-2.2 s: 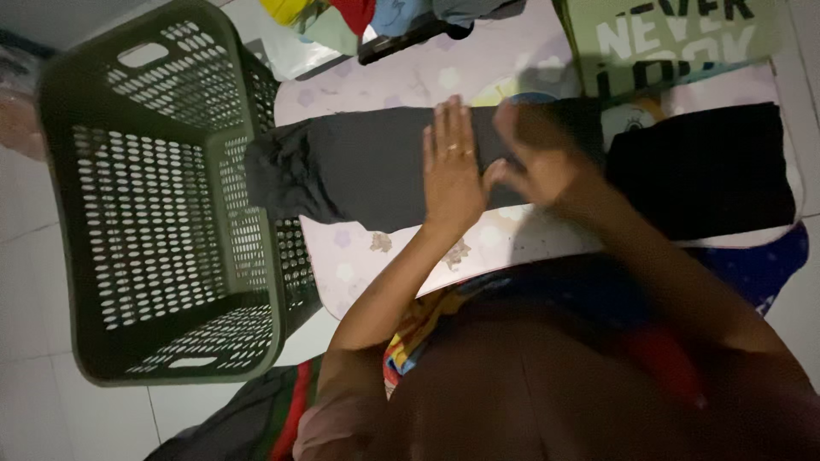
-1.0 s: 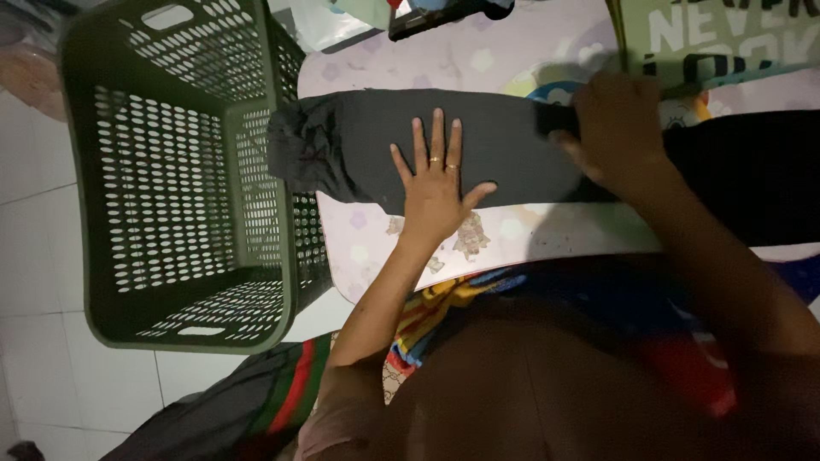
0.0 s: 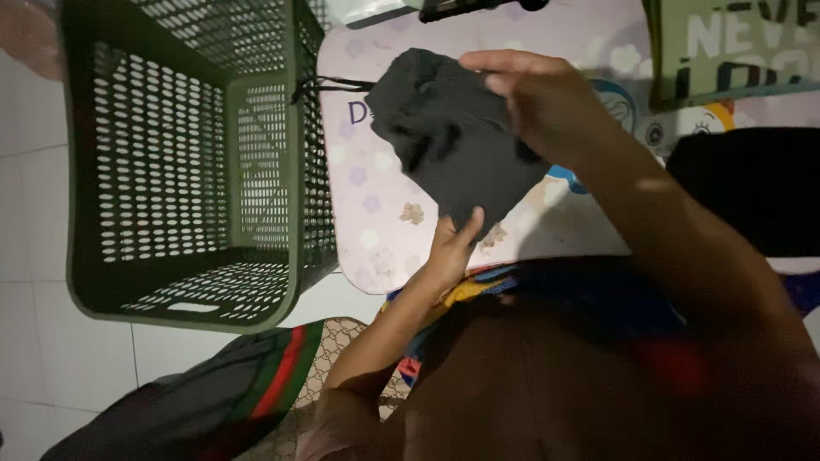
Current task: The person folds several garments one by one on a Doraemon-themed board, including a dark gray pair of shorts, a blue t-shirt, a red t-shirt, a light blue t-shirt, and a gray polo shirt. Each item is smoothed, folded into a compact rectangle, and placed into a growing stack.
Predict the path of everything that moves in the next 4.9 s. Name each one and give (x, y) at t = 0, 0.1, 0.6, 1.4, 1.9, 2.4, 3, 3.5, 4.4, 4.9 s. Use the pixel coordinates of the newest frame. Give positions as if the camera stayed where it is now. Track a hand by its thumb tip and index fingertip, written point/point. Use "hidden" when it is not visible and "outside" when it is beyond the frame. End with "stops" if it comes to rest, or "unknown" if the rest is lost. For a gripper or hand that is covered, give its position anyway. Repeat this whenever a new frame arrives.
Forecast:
dark gray drawstring shorts: (459, 143) (452, 146) (446, 135) (451, 144) (444, 144) (443, 135) (446, 137) (463, 144) (667, 171) (789, 186)
left hand: (483, 207)/(494, 209) (465, 198)/(483, 198) (454, 186)/(436, 153) (435, 118)/(393, 80) (460, 145)/(398, 96) (494, 199)/(424, 115) (487, 259)/(437, 170) (437, 194)/(389, 169) (607, 177)/(608, 158) (737, 204)/(720, 183)
right hand: (491, 88)/(466, 69) (474, 77)/(447, 63) (456, 64)/(464, 53) (412, 114)/(397, 68) (441, 107)/(457, 46) (490, 140)/(508, 84) (494, 201)/(488, 153) (504, 206)/(531, 129) (751, 146)/(756, 79) outside

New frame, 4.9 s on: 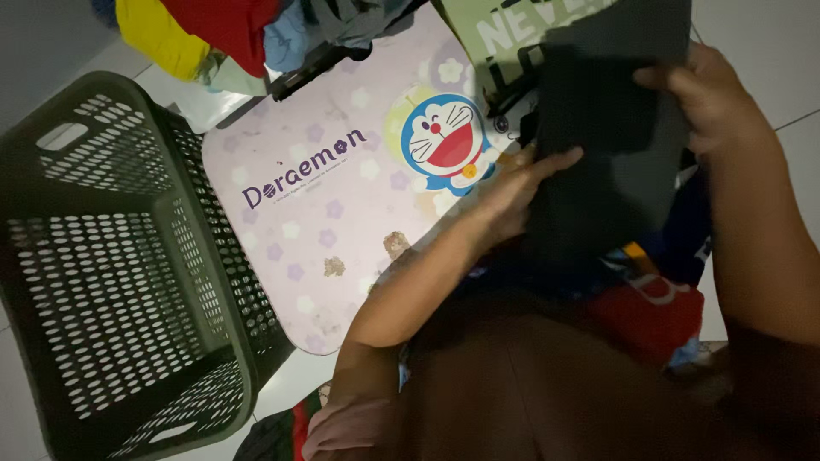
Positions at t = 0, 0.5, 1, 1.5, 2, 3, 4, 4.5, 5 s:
dark gray drawstring shorts: (610, 128) (608, 130) (611, 117) (606, 116) (627, 117) (667, 101) (661, 102) (636, 108) (628, 109)
left hand: (571, 160)/(567, 143) (573, 188)/(559, 179) (590, 175)/(579, 147) (583, 163)/(528, 116) (549, 108)/(545, 88) (520, 62)/(507, 58) (582, 146)/(557, 106) (615, 177)/(559, 88) (589, 192)/(556, 102)
right hand: (636, 81)/(631, 59) (640, 70)/(639, 59) (601, 62)/(625, 11) (616, 64)/(637, 30) (685, 43)/(687, 44) (762, 122)/(770, 102) (706, 135)/(787, 96) (589, 126)/(652, 44) (588, 123)/(648, 49)

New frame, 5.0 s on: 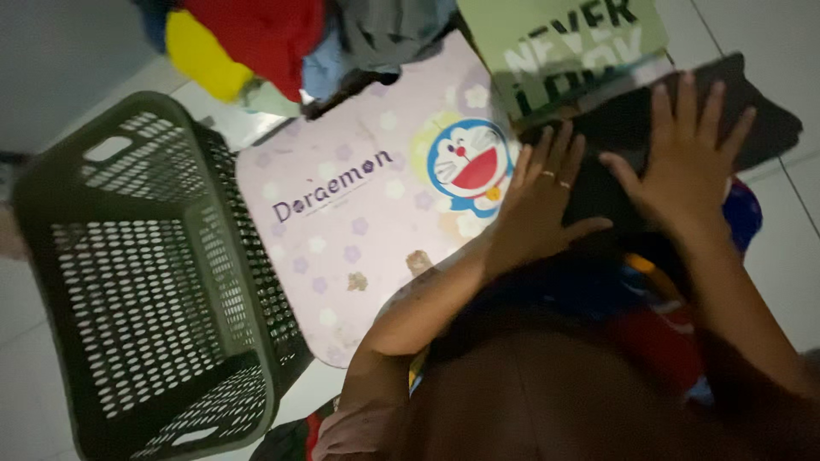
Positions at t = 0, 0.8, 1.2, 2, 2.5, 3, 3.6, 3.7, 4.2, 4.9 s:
dark gray drawstring shorts: (647, 147) (589, 192) stops
blue shorts with red zipper trim: hidden hidden hidden outside (187, 74) (271, 143) (367, 190) (379, 195) (406, 208) (394, 263)
left hand: (607, 225)/(576, 138) (367, 104)/(321, 55) (219, 26)/(169, 3) outside (205, 89)/(194, 61) (318, 231)/(285, 163) (379, 279)/(398, 239) (382, 292)/(409, 260) (352, 308)/(368, 284) (297, 249)/(285, 231)
right hand: (607, 158)/(666, 89) (356, 107)/(354, 38) outside unknown

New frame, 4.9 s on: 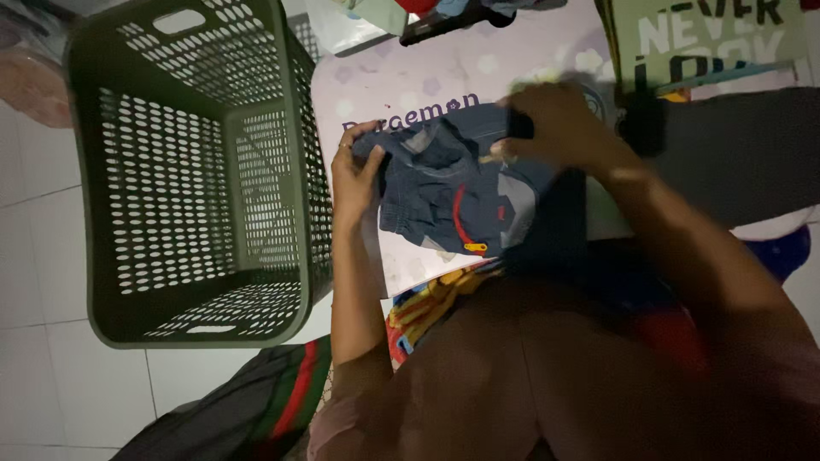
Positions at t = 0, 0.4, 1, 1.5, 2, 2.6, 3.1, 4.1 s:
blue shorts with red zipper trim: (477, 186) (476, 162) (474, 141) (470, 147) (470, 147) (470, 144) (471, 144) (467, 152)
left hand: (381, 149)/(373, 127) (368, 124)/(365, 119) (448, 153)/(421, 96) (447, 157)/(426, 94) (437, 128)/(408, 73) (454, 167)/(425, 107) (450, 241)/(437, 203) (477, 189)/(483, 161)
right hand: (497, 152)/(504, 106) (529, 77)/(541, 69) (455, 126)/(448, 84) (446, 127)/(444, 73) (440, 109)/(436, 56) (458, 141)/(462, 82) (512, 208)/(504, 171) (561, 248)/(540, 238)

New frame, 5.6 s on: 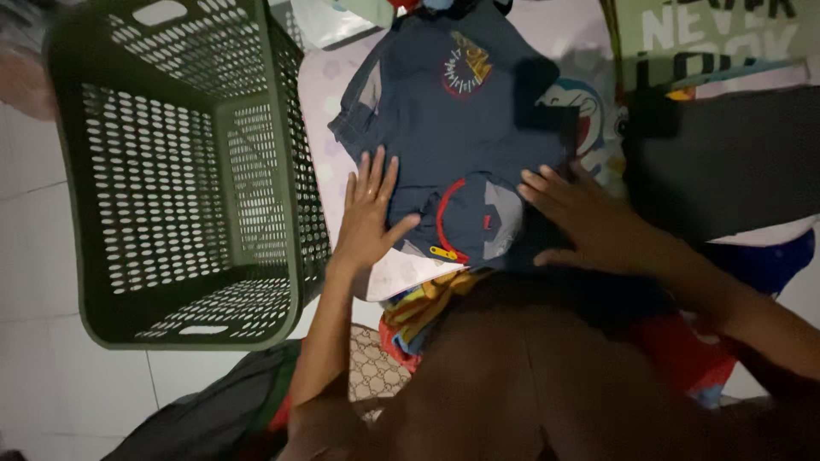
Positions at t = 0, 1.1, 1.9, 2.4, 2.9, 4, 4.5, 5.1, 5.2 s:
blue shorts with red zipper trim: (461, 143) (453, 146) (432, 132) (434, 137) (433, 135) (405, 133) (446, 118) (446, 143) (445, 126)
left hand: (421, 217)/(395, 157) (362, 205)/(365, 210) (334, 174)/(290, 164) (427, 153)/(369, 113) (434, 160)/(365, 114) (361, 164)/(277, 95) (452, 163)/(445, 141) (435, 212)/(444, 192) (426, 193)/(432, 176)
right hand: (531, 264)/(521, 183) (574, 124)/(578, 117) (447, 56)/(465, 19) (421, 105)/(424, 36) (438, 143)/(441, 73) (400, 123)/(384, 53) (510, 160)/(487, 135) (518, 172)/(481, 180) (520, 177)/(486, 161)

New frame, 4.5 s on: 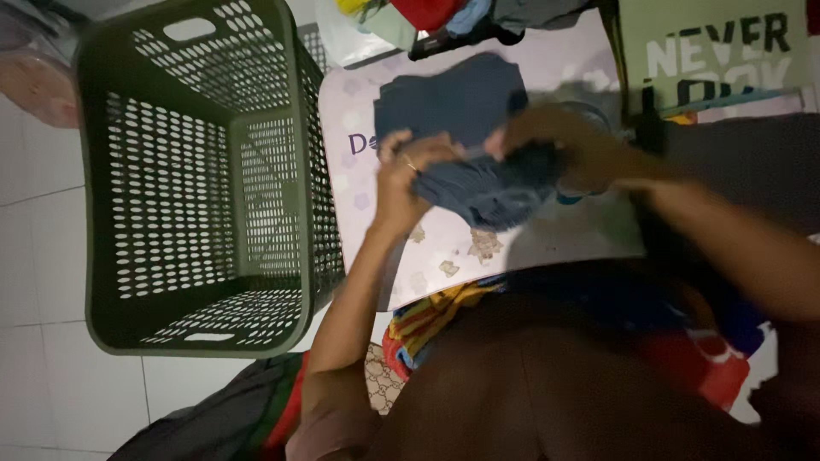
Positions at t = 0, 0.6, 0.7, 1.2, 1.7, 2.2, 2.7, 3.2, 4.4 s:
blue shorts with red zipper trim: (461, 138) (457, 161) (456, 145) (451, 131) (454, 131) (453, 132) (450, 128) (447, 138) (539, 92)
left hand: (465, 180)/(459, 160) (445, 227)/(455, 209) (437, 209)/(443, 193) (422, 151)/(408, 144) (454, 134)/(424, 94) (458, 140)/(422, 99) (431, 154)/(363, 122) (427, 150)/(419, 140) (488, 144)/(473, 126)
right hand: (522, 179)/(501, 155) (527, 191)/(492, 198) (530, 195)/(496, 179) (487, 118)/(500, 84) (459, 141)/(466, 82) (459, 159)/(460, 104) (469, 145)/(496, 82) (482, 157)/(519, 110) (583, 94)/(575, 77)

